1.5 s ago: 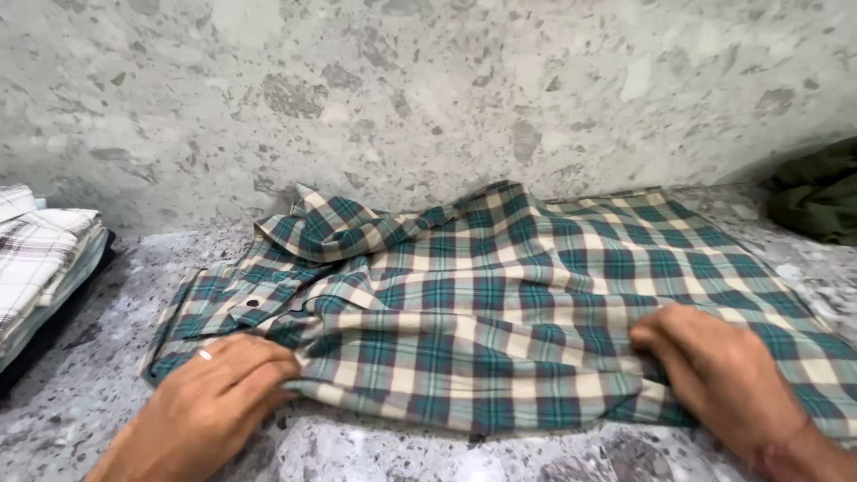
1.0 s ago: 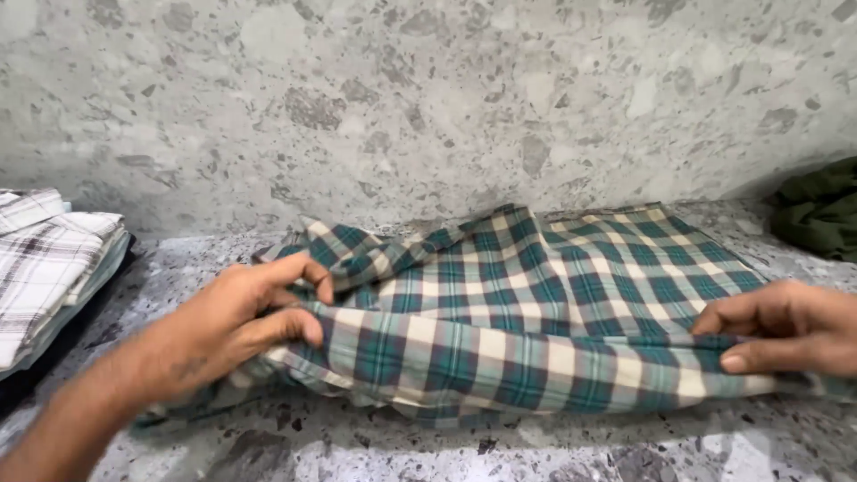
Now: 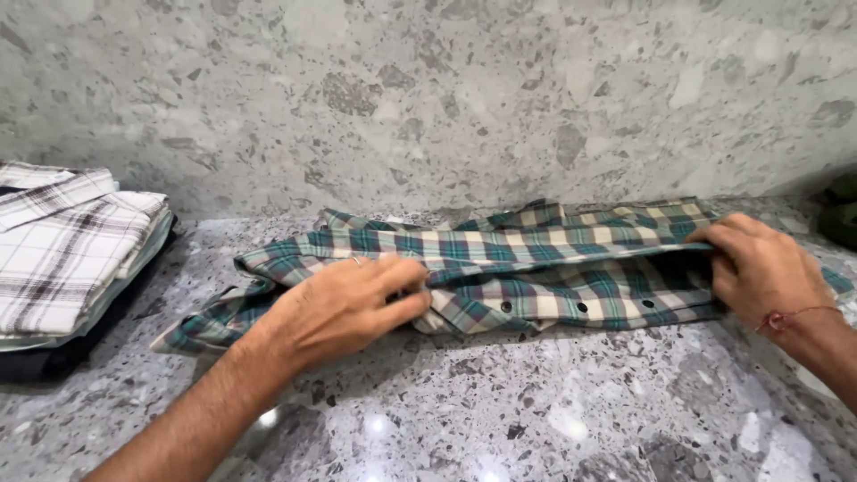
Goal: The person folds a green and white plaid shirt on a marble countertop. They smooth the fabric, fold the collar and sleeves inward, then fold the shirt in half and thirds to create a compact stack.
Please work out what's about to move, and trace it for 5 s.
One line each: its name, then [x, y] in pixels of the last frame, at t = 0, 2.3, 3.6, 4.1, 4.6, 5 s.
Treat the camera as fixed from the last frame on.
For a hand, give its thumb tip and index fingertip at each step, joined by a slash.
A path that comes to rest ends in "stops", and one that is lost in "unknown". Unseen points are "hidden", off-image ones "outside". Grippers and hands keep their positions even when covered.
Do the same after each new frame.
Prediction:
green and white plaid shirt: [498, 272] [524, 375] [524, 336] [527, 347] [539, 374] [541, 390]
left hand: [398, 312]/[421, 297] [456, 363]/[450, 337] [461, 261]/[430, 248] [494, 263]/[465, 228] [458, 329]/[447, 318] [511, 412]/[462, 332]
right hand: [718, 262]/[693, 242] [838, 328]/[820, 297] [669, 235]/[682, 244] [651, 261]/[659, 233] [723, 296]/[720, 288] [609, 452]/[612, 371]

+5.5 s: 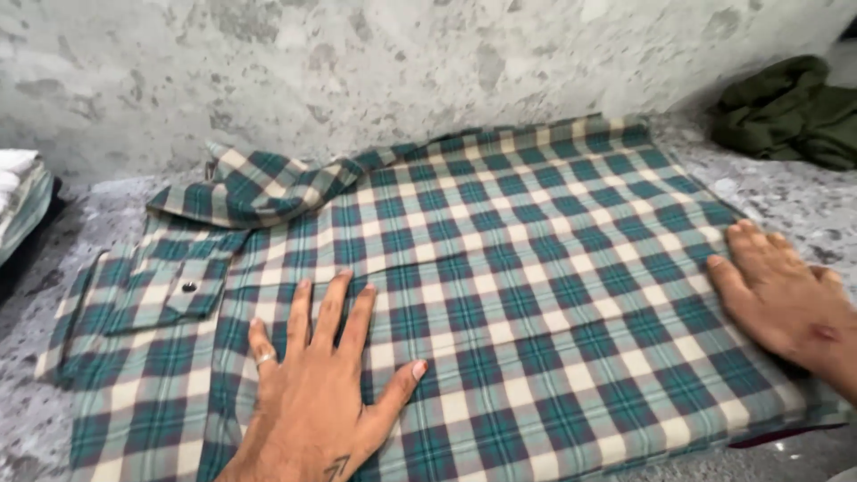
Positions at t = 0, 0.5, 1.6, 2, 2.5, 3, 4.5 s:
green and white plaid shirt: [449, 308] [463, 296] [452, 278] [451, 274] [448, 271] [444, 271] [441, 270]
left hand: [420, 353]/[368, 288] [488, 266]/[445, 210] [473, 199]/[443, 158] [434, 168]/[402, 134] [423, 167]/[393, 133] [424, 180]/[388, 132] [436, 163]/[415, 126]
right hand: [716, 258]/[742, 221] [541, 227]/[552, 188] [584, 154]/[599, 128] [628, 174]/[637, 143] [487, 154]/[493, 130] [569, 162]/[585, 125] [509, 151]/[519, 128]

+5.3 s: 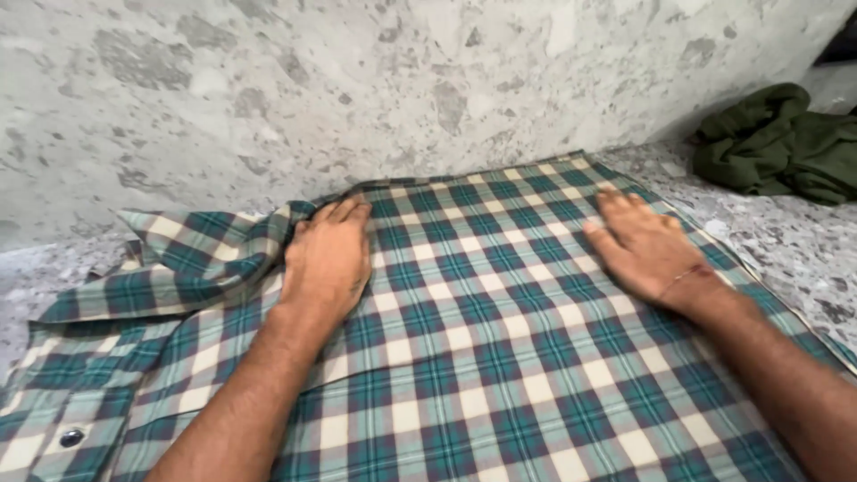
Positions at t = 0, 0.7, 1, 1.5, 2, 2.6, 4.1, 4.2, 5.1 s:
left hand: [362, 233]/[364, 205] [363, 287]/[325, 233] [253, 264]/[235, 248] [328, 311]/[278, 252] [266, 309]/[226, 283] [339, 269]/[300, 224] [344, 250]/[313, 219] [367, 244]/[336, 219] [342, 244]/[315, 211]
right hand: [587, 228]/[606, 190] [626, 237]/[641, 200] [621, 239]/[637, 201] [621, 241]/[635, 204] [602, 240]/[625, 206] [410, 253]/[417, 217] [591, 200]/[606, 178] [568, 205]/[571, 176] [515, 204]/[508, 183]

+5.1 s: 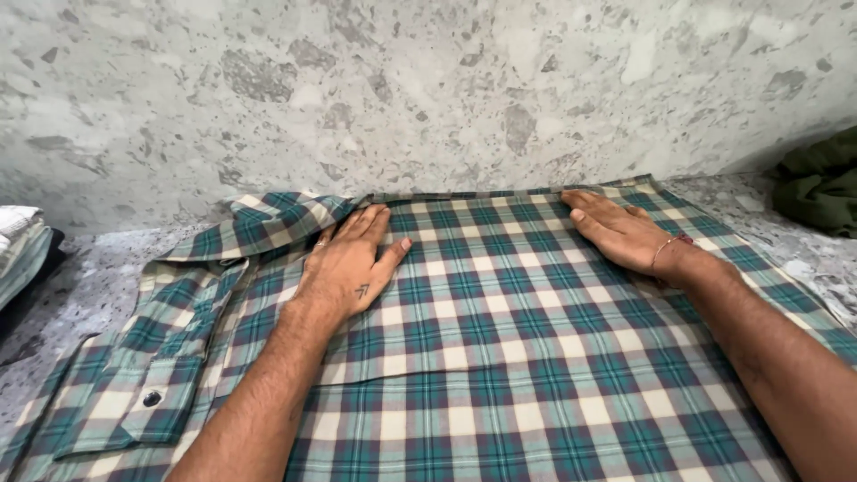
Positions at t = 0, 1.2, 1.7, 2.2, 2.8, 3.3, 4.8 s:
green and white plaid shirt: [455, 357] [444, 354] [443, 352] [441, 346] [448, 352] [446, 338] [444, 369]
left hand: [404, 241]/[380, 209] [362, 233]/[361, 194] [333, 204]/[320, 192] [342, 208]/[313, 191] [362, 314]/[329, 220] [355, 263]/[310, 195] [312, 265]/[285, 239]
right hand: [574, 215]/[567, 194] [620, 190]/[625, 175] [631, 187]/[652, 167] [622, 186]/[628, 183] [641, 211]/[652, 236] [639, 212]/[652, 225] [749, 222]/[748, 236]

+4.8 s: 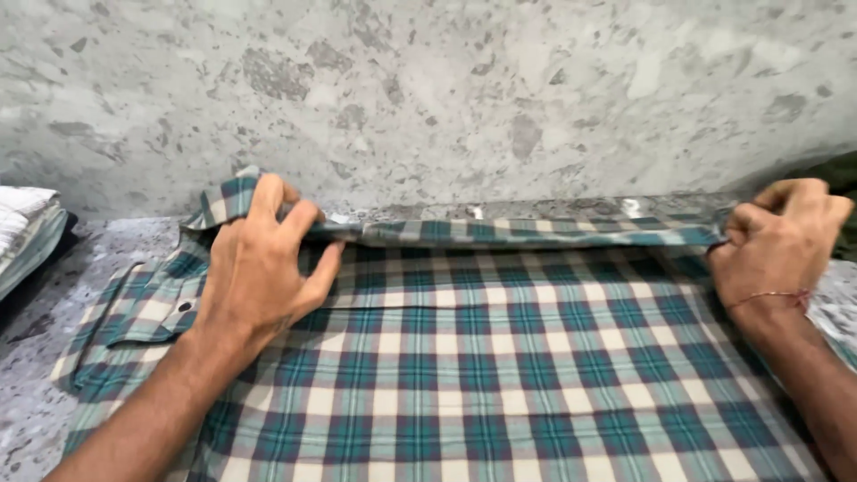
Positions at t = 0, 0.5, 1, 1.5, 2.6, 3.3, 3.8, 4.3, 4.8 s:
green and white plaid shirt: [449, 355] [451, 373] [455, 379] [450, 378] [442, 365] stops
left hand: [334, 243]/[311, 217] [336, 302]/[342, 270] [356, 294]/[354, 281] [371, 296]/[339, 303] [427, 269]/[374, 229] [428, 272]/[399, 242] [432, 269]/[399, 230] [433, 267]/[398, 229] [430, 270]/[391, 229]
right hand: [752, 234]/[750, 247] [733, 240]/[736, 240] [736, 253]/[744, 238] [746, 266]/[724, 251] [499, 254]/[498, 223] [532, 234]/[541, 236] [543, 250]/[539, 217] [645, 248]/[643, 216] [603, 242]/[631, 257]

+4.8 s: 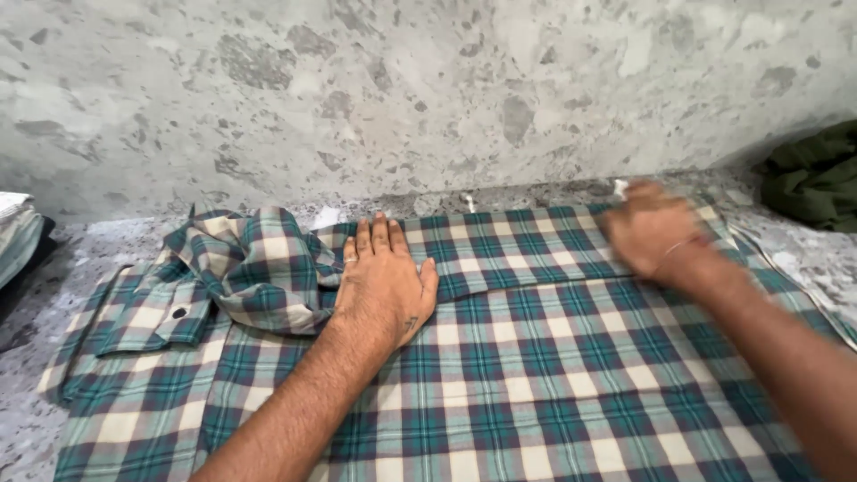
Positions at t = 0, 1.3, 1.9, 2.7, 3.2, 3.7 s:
green and white plaid shirt: [449, 357] [465, 351] [432, 369] [418, 359] [403, 365] [417, 357]
left hand: [429, 261]/[385, 220] [401, 251]/[342, 246] [267, 170]/[275, 170] [159, 260]/[158, 245] [85, 203]/[70, 203] [167, 319]/[113, 302]
right hand: [607, 222]/[636, 236] [687, 217]/[705, 190] [602, 220]/[622, 206] [213, 330]/[232, 324] [216, 336]/[219, 322] [249, 290]/[256, 293]

